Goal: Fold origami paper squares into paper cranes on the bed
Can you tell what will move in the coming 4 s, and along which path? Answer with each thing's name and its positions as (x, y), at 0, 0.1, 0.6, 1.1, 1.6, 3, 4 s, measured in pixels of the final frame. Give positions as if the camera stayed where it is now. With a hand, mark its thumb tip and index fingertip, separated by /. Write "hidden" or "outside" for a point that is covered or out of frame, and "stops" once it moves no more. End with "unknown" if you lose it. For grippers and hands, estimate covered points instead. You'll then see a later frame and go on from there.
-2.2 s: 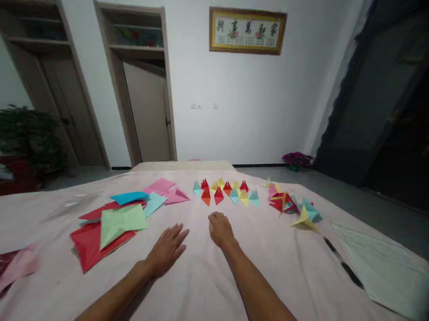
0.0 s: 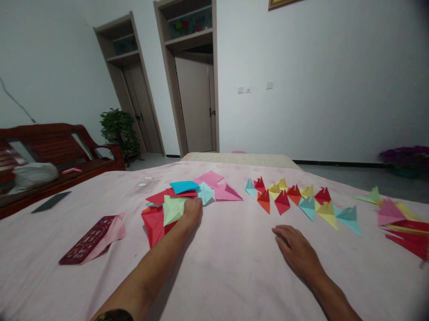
light blue paper square: (206, 193) (206, 193) (205, 195) (250, 229) (248, 227) (230, 220) (205, 213)
left hand: (204, 207)/(200, 201) (202, 205)/(200, 202) (207, 204)/(209, 204) (238, 230)/(239, 230) (237, 232)/(235, 223) (207, 215)/(209, 208) (184, 193)/(186, 194)
right hand: (279, 237)/(273, 231) (279, 237)/(273, 231) (280, 237)/(273, 232) (276, 237)/(272, 224) (267, 253)/(258, 242) (276, 234)/(274, 244) (274, 233)/(272, 240)

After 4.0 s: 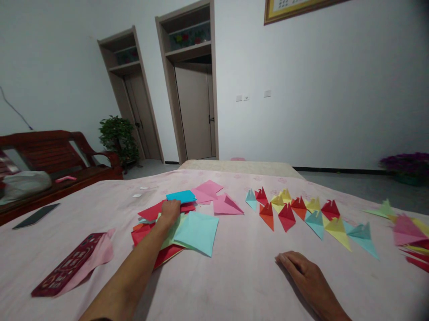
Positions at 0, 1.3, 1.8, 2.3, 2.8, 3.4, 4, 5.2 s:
bright blue paper square: (182, 196) hidden hidden (207, 244) stops
light blue paper square: hidden (210, 238) (210, 240) (208, 235) (203, 223) (239, 239) (261, 264) (192, 230)
left hand: (180, 206)/(181, 208) (191, 240)/(190, 229) (192, 242)/(190, 233) (193, 224)/(191, 229) (187, 218)/(189, 216) (216, 232)/(215, 229) (232, 253)/(230, 256) (187, 231)/(183, 222)
right hand: (279, 257)/(277, 265) (280, 257)/(277, 264) (280, 257)/(277, 264) (281, 258)/(278, 265) (281, 258)/(278, 265) (270, 276)/(262, 251) (281, 254)/(279, 257) (280, 251)/(276, 250)

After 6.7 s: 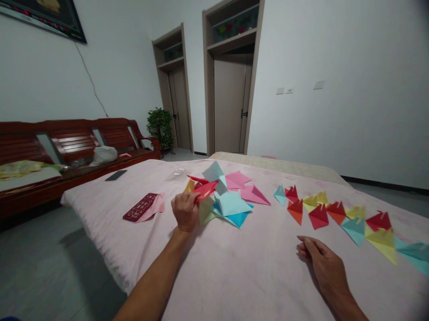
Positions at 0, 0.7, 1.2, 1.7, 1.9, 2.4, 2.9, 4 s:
creased red paper square: (204, 189) (213, 210) (212, 201) (203, 192) (218, 195) (265, 217) (238, 211) (222, 206)
yellow paper square: (190, 187) (204, 202) (214, 213) stops
left hand: (197, 199)/(199, 195) (210, 225)/(207, 205) (200, 207)/(202, 208) (197, 200)/(198, 204) (213, 203)/(214, 208) (253, 218)/(255, 222) (230, 205)/(230, 206) (209, 190)/(209, 190)
right hand: (303, 238)/(299, 238) (303, 237)/(300, 238) (303, 237)/(300, 239) (302, 237)/(298, 238) (303, 237)/(299, 237) (303, 239)/(295, 234) (293, 240)/(288, 239) (291, 240)/(287, 240)

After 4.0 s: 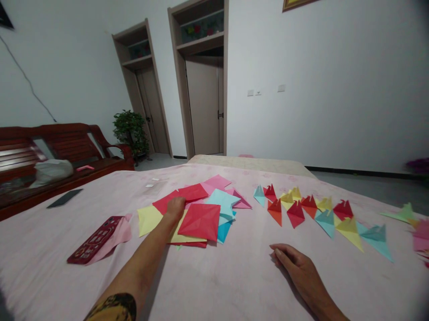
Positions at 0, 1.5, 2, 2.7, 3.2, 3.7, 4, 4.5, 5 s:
red paper square: (192, 192) (270, 240) (285, 266) (284, 249) (283, 258) (281, 268) (294, 255) (285, 254) (287, 262)
left hand: (187, 201)/(186, 201) (245, 231)/(246, 225) (265, 268)/(277, 263) (262, 250)/(260, 255) (262, 253)/(266, 254) (264, 253)/(266, 239) (264, 253)/(269, 250) (260, 239)/(250, 227) (259, 245)/(257, 237)
right hand: (274, 250)/(270, 249) (298, 247)/(292, 243) (317, 281)/(297, 261) (310, 268)/(308, 274) (315, 285)/(308, 280) (313, 280)/(297, 262) (323, 269)/(311, 252) (327, 274)/(307, 248) (314, 271)/(302, 263)

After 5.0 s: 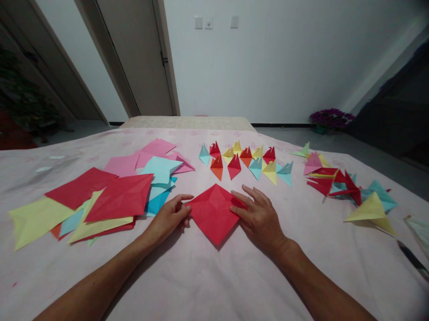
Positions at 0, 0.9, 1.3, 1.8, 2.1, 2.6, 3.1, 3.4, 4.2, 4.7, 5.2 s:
red paper square: (217, 214) (220, 203) (219, 202) (218, 202) (217, 203) (219, 203) (217, 201) (220, 203) (222, 206) (226, 223) (227, 218)
left hand: (192, 206)/(193, 197) (201, 208)/(199, 212) (196, 209)/(194, 214) (193, 210)/(193, 214) (192, 209)/(195, 208) (206, 222)/(218, 213) (231, 238)/(234, 211) (221, 241)/(225, 214) (215, 204)/(215, 196) (211, 216)/(212, 212) (207, 224)/(215, 219)
right hand: (239, 214)/(230, 210) (240, 205)/(245, 212) (239, 203)/(246, 210) (240, 204)/(247, 212) (240, 204)/(247, 211) (240, 204)/(247, 208) (236, 205)/(240, 194) (242, 205)/(244, 194) (242, 218)/(240, 211) (247, 219)/(235, 216) (250, 222)/(234, 215)

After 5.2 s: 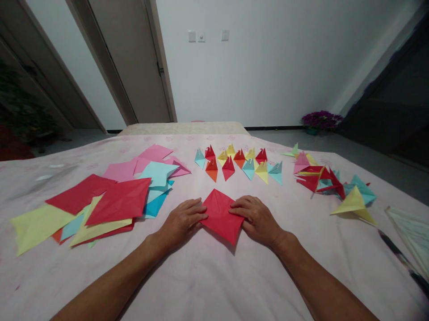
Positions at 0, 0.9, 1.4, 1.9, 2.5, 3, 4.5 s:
red paper square: (221, 216) (217, 204) (217, 201) (217, 205) (216, 206) (214, 218) (215, 205)
left hand: (203, 222)/(210, 217) (197, 212)/(196, 212) (218, 237)/(226, 214) (198, 243)/(206, 216) (201, 214)/(204, 209) (200, 212)/(203, 205) (193, 214)/(194, 215)
right hand: (242, 218)/(228, 213) (233, 203)/(242, 208) (231, 205)/(233, 191) (240, 202)/(238, 191) (238, 213)/(236, 212) (236, 216)/(228, 215) (225, 226)/(221, 226)

